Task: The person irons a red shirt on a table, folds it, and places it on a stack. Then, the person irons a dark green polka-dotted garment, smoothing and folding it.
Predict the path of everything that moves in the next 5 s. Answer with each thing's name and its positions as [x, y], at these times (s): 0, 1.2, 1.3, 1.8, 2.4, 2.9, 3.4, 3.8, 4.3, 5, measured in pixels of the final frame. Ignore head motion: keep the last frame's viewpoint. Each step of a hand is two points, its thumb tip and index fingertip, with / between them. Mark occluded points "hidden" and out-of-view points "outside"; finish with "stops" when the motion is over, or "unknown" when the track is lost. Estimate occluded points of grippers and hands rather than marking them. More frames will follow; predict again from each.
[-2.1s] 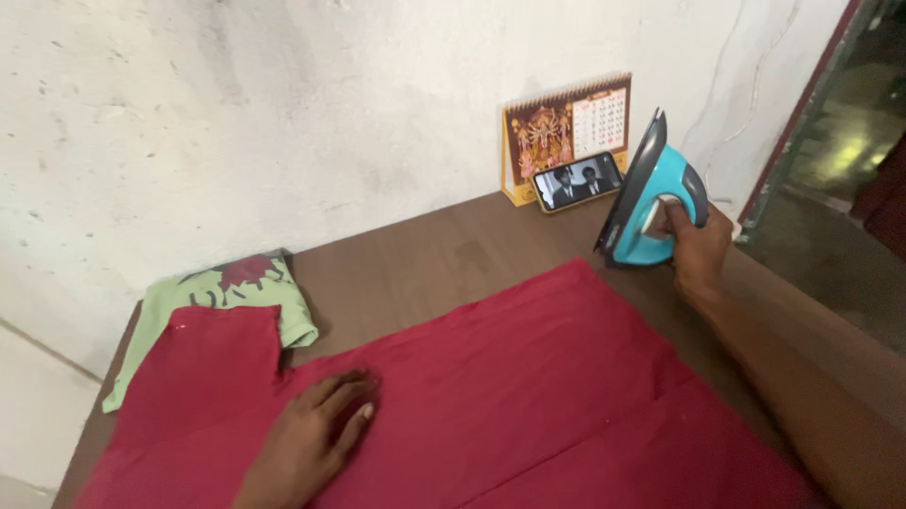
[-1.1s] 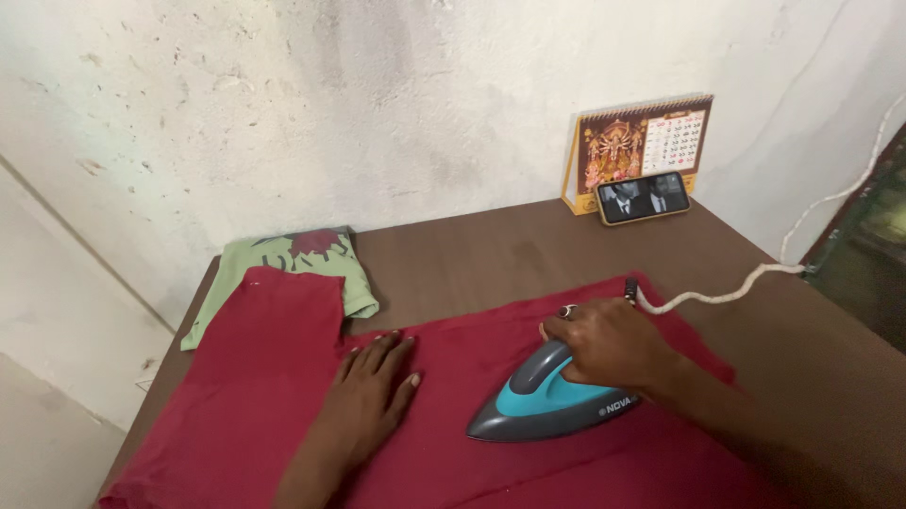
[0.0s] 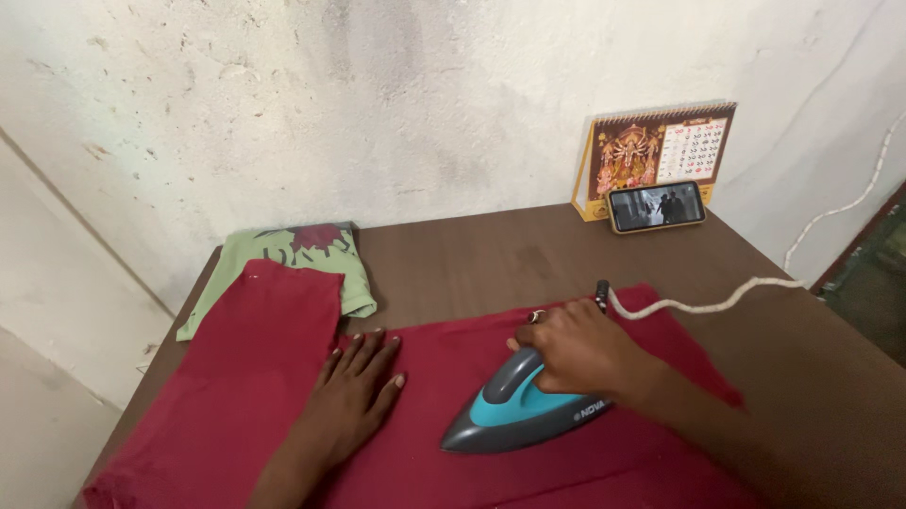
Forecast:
turquoise and gray iron: [528, 404] [502, 422] [488, 414] [466, 358] [537, 426] [539, 352] [565, 407] [539, 366] [543, 400] [546, 385]
left hand: [398, 381]/[390, 338] [357, 367]/[349, 327] [362, 370]/[347, 329] [365, 374]/[350, 336] [365, 376]/[348, 337] [394, 387]/[383, 344] [393, 388]/[384, 345] [390, 384]/[381, 345] [377, 378]/[383, 361] [369, 374]/[373, 368]
right hand: [538, 361]/[525, 345] [515, 382]/[507, 364] [511, 372]/[503, 358] [479, 321]/[486, 317] [557, 387]/[545, 362] [553, 319]/[555, 307] [582, 375]/[563, 349] [559, 333]/[566, 319] [560, 366]/[545, 340] [566, 353]/[566, 335]

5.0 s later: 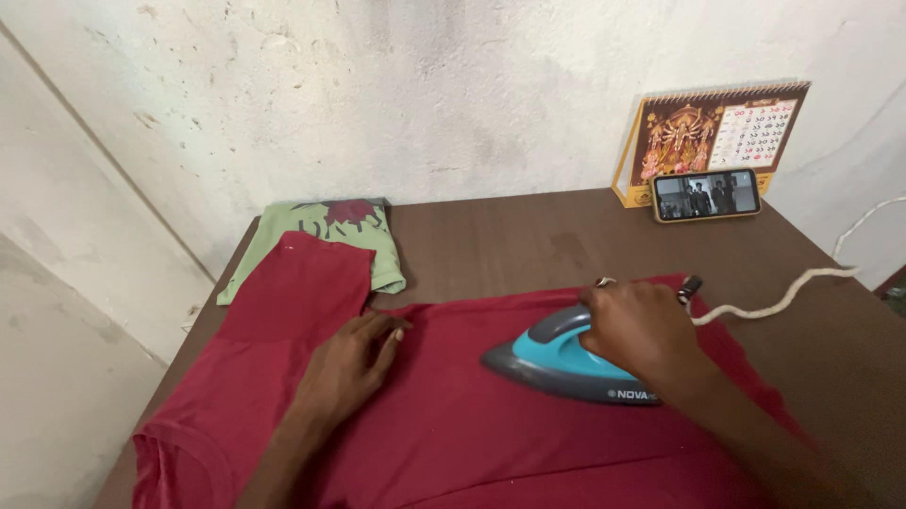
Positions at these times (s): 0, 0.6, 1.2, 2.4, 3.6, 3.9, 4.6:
turquoise and gray iron: [573, 359] [596, 381] [614, 332] [604, 321] [624, 340] [612, 314] [642, 376]
left hand: [397, 335]/[401, 330] [386, 328]/[378, 337] [399, 335]/[393, 335] [405, 339]/[401, 326] [522, 340]/[489, 302] [534, 344]/[487, 302] [525, 334]/[490, 297]
right hand: [596, 328]/[597, 311] [617, 352]/[606, 324] [637, 302]/[640, 284] [626, 291]/[622, 274] [644, 311]/[642, 290] [635, 283]/[634, 269] [677, 343]/[666, 322]

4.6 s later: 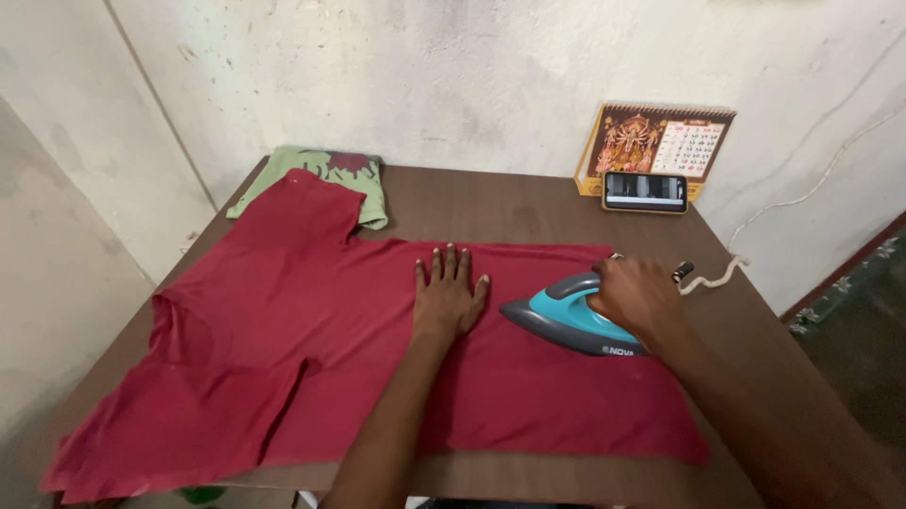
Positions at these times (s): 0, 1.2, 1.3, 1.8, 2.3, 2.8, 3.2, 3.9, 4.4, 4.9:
turquoise and gray iron: [573, 317] [563, 259] [562, 262] [588, 323] [578, 274] [575, 277] [573, 317] [564, 300] [490, 293] [368, 282]
left hand: [485, 279]/[461, 248] [485, 281]/[461, 248] [485, 280]/[460, 248] [481, 281]/[460, 249] [482, 280]/[461, 248] [480, 280]/[459, 247] [480, 280]/[458, 248] [445, 267]/[430, 236] [241, 279]/[220, 253] [228, 282]/[205, 252]
right hand: [603, 291]/[598, 277] [582, 233]/[586, 226] [580, 238]/[582, 228] [604, 294]/[597, 277] [596, 250]/[601, 240] [587, 253]/[590, 237] [588, 286]/[579, 271] [582, 271]/[583, 260] [502, 262]/[510, 255] [381, 251]/[391, 246]

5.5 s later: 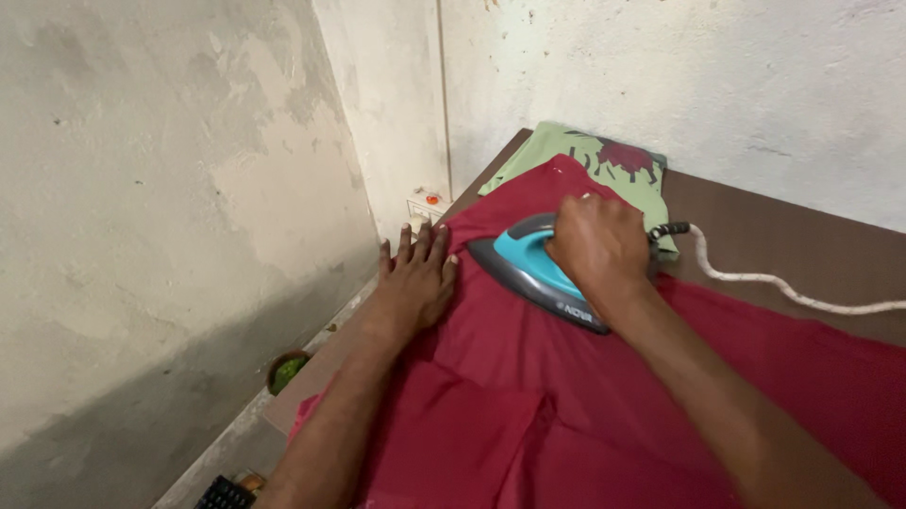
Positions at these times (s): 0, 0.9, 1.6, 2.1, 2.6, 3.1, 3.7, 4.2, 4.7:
turquoise and gray iron: [544, 271] [663, 358] [904, 490] [885, 408] [890, 418] outside outside outside outside
left hand: [452, 262]/[439, 226] [463, 263]/[444, 224] [516, 262]/[483, 234] [545, 285]/[501, 245] [545, 279]/[503, 239] [542, 288]/[513, 244] [606, 319]/[577, 269] [608, 317]/[576, 267] [598, 317]/[568, 272]
right hand: [570, 237]/[581, 237] [718, 339]/[726, 327] outside outside outside outside outside outside outside

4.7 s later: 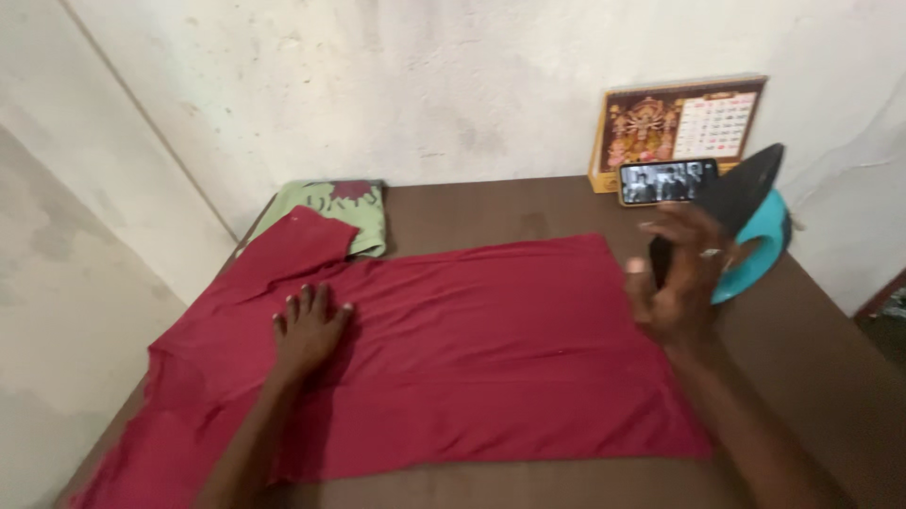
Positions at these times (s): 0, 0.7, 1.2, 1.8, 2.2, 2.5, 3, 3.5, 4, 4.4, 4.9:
red t-shirt: [411, 361] [411, 361] [411, 361] [411, 361] [411, 361] [395, 366] [397, 349] [384, 387] [407, 406] [411, 395] [416, 374]
left hand: [348, 307]/[319, 284] [303, 322]/[273, 294] [301, 293]/[269, 254] [322, 262]/[322, 218] [323, 261]/[310, 228] [308, 242]/[304, 227] [253, 173]/[263, 189] [168, 317]/[170, 304] [210, 328]/[208, 318] [258, 322]/[281, 300] [242, 293]/[246, 287]
right hand: [633, 256]/[649, 225] [554, 334]/[551, 279] [556, 314]/[555, 260] [550, 301]/[549, 256] [551, 298]/[552, 253] [553, 278]/[556, 250] [554, 249]/[562, 244] [594, 320]/[585, 299] [607, 313]/[615, 301] [574, 332]/[569, 292] [579, 296]/[574, 285]

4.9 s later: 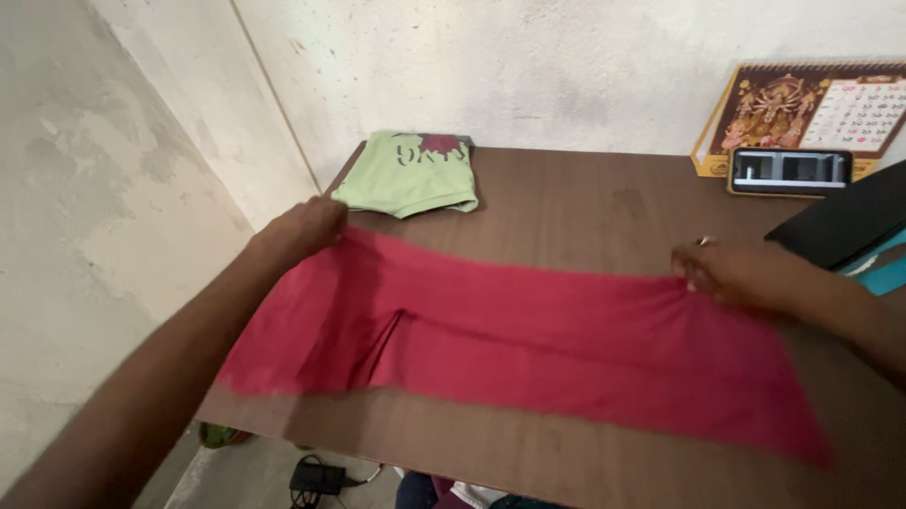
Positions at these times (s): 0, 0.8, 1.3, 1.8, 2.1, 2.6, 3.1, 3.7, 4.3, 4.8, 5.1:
turquoise and gray iron: [854, 230] [854, 230] [854, 230] [854, 230] [854, 230] [891, 237] [815, 268] [632, 296] [634, 298] [629, 286] [644, 291]
red t-shirt: [503, 332] [478, 308] stops
left hand: [337, 228]/[340, 223] [422, 239]/[421, 206] [619, 279]/[626, 260] [615, 275]/[617, 255] [619, 274]/[621, 259] [618, 277]/[622, 266] [611, 255]/[610, 239] [537, 230]/[535, 223] [536, 241]/[533, 234] [537, 251]/[533, 241] [537, 249]/[532, 239]
right hand: [686, 281]/[681, 269] [641, 301]/[635, 273] [752, 264]/[750, 241] outside outside [900, 251]/[887, 251] [850, 254]/[875, 224] [659, 267]/[666, 259] [667, 271]/[672, 266] [656, 260]/[660, 250] [665, 264]/[669, 242]

